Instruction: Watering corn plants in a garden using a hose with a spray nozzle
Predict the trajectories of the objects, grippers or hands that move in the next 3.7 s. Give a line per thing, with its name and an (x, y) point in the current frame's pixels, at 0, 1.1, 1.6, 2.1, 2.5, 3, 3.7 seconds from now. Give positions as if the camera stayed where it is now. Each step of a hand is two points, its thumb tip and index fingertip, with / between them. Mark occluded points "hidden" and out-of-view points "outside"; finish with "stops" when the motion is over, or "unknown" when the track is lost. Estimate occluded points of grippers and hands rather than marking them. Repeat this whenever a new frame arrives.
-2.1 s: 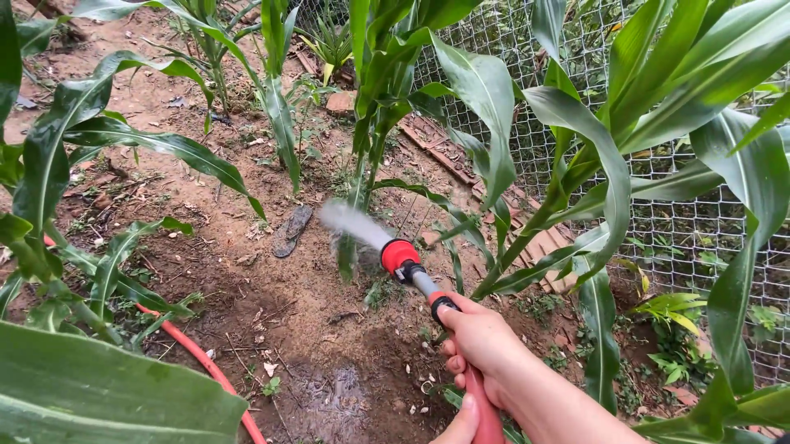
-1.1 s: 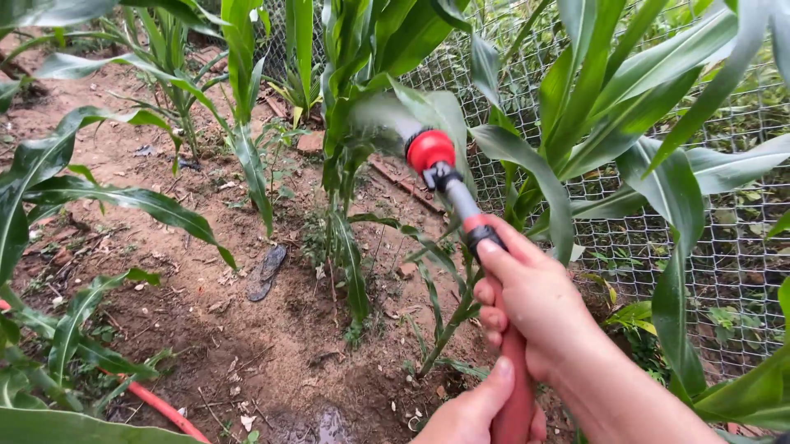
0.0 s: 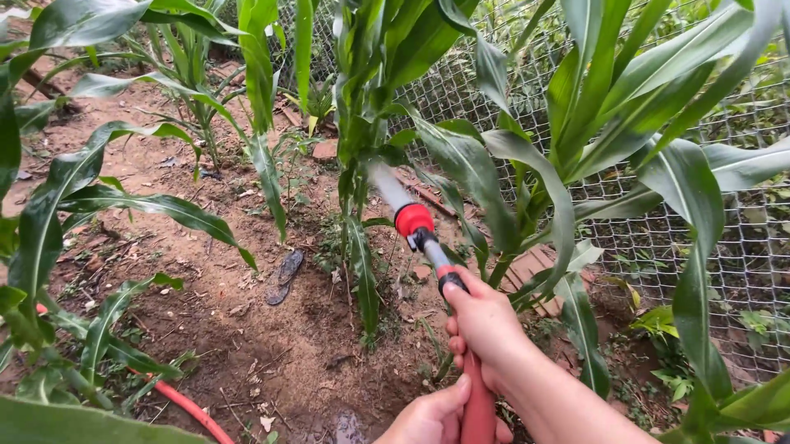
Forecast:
red garden hose with spray nozzle: (436, 254) (477, 250) (540, 140) (488, 221) (450, 283) (432, 338) (426, 383)
left hand: (467, 376)/(504, 414) (483, 260)/(488, 242) (546, 155)/(552, 140) (494, 235)/(499, 219) (456, 297)/(462, 283) (433, 349)/(439, 339) (438, 410)/(440, 400)
right hand: (449, 287)/(448, 262) (498, 328)/(507, 277) (556, 240)/(573, 181) (504, 302)/(516, 256) (470, 353)/(475, 312) (456, 394)/(462, 359) (448, 437)/(456, 400)

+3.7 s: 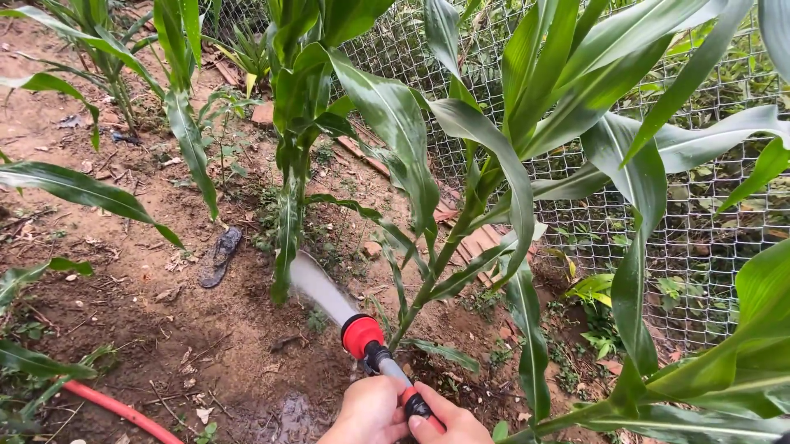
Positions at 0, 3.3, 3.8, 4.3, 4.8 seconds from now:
red garden hose with spray nozzle: (390, 369) (441, 380) (443, 360) (454, 371) (443, 367)
left hand: (404, 394)/(405, 384) outside outside outside outside
right hand: (415, 420)/(421, 381) (460, 405)/(458, 385) (447, 369)/(445, 372) (451, 381)/(447, 385) (444, 379)/(440, 380)

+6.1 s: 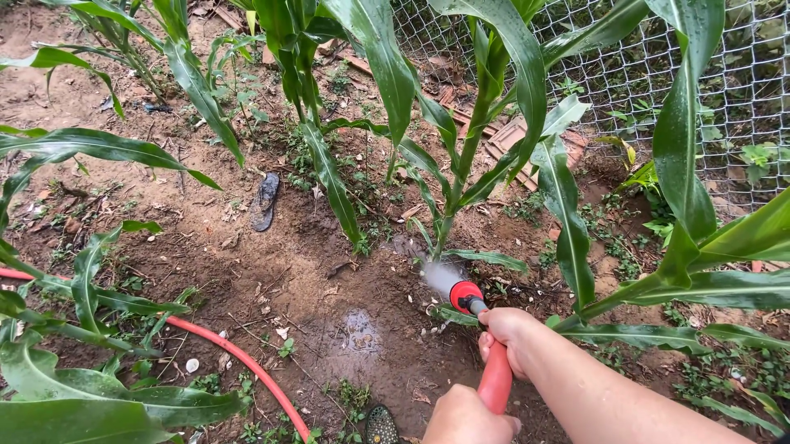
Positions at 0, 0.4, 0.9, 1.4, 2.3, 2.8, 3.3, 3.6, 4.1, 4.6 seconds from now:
red garden hose with spray nozzle: (478, 308) (480, 311) (475, 297) (444, 279) (487, 341) (499, 324) (580, 253) (629, 199) (546, 272) (501, 286)
left hand: (517, 429)/(481, 414) (516, 435)/(480, 418) (517, 428)/(482, 419) (441, 284)/(456, 300) (483, 343)/(492, 339) (501, 329)/(505, 330) (602, 257)/(572, 241) (660, 204)/(625, 180) (555, 270)/(561, 273) outside
right hand: (482, 317)/(480, 324) (485, 321)/(481, 326) (478, 310)/(474, 314) (448, 309)/(449, 322) (505, 376)/(502, 383) (520, 381)/(530, 354) (593, 372)/(606, 326) (636, 339)/(662, 285) (568, 363)/(575, 327) (517, 309)/(518, 323)

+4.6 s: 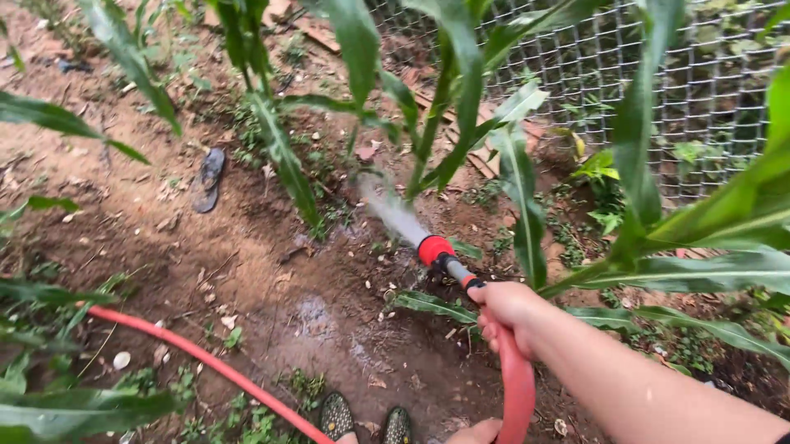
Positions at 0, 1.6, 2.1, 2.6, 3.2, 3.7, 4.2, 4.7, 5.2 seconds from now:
red garden hose with spray nozzle: (458, 271) (471, 296) (469, 296) (456, 287) (383, 201) (399, 203) (425, 239) (475, 98) (466, 15)
right hand: (473, 293)/(474, 306) (486, 306)/(490, 325) (484, 307)/(488, 327) (469, 297)/(476, 310) (405, 225)/(397, 220) (432, 254)/(431, 216) (467, 316)/(465, 263) (507, 205)/(525, 126) (501, 120)/(512, 42)

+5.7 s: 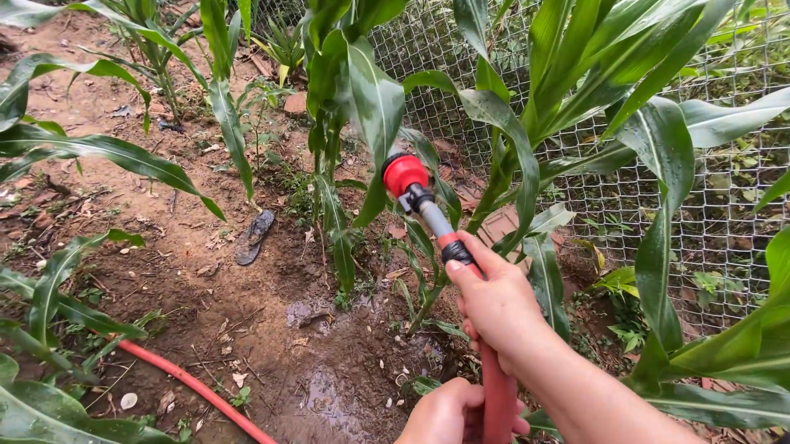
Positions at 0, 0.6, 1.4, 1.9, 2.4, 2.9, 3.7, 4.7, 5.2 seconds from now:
red garden hose with spray nozzle: (434, 218) (408, 275) (410, 275) (410, 274) (415, 282) (471, 369) (469, 368) (356, 50) (369, 29)
left hand: (493, 393)/(521, 412) (506, 423)/(497, 430) (499, 416)/(493, 427) (499, 417)/(493, 428) (507, 428)/(502, 440) outside outside (467, 249)/(458, 246) (449, 189)/(467, 225)
right hand: (454, 267)/(454, 229) (426, 305)/(421, 281) (425, 304)/(423, 278) (426, 302)/(424, 278) (432, 312)/(428, 289) (485, 387)/(478, 382) (482, 389)/(485, 375) (381, 106)/(382, 64) (392, 73)/(374, 48)

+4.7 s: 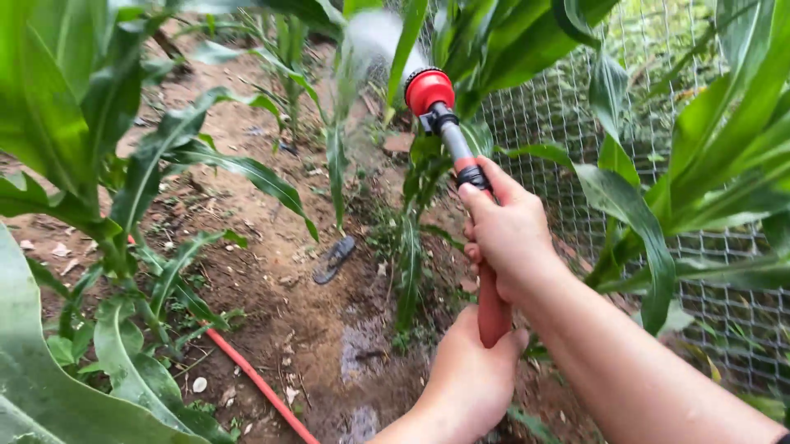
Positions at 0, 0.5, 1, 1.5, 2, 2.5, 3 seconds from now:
red garden hose with spray nozzle: (454, 141) (469, 122) (443, 147) (445, 187) (451, 163) (450, 188) (451, 200)
left hand: (522, 335)/(514, 328) (514, 270)/(526, 309) (505, 266)/(519, 313) (503, 277)/(522, 327) (506, 264)/(528, 305) (496, 280)/(525, 314) (497, 285)/(528, 322)
right hand: (466, 190)/(475, 152) (481, 160)/(470, 135) (461, 176)/(453, 154) (457, 205)/(453, 194) (465, 184)/(458, 169) (465, 209)/(464, 192) (464, 221)/(462, 204)

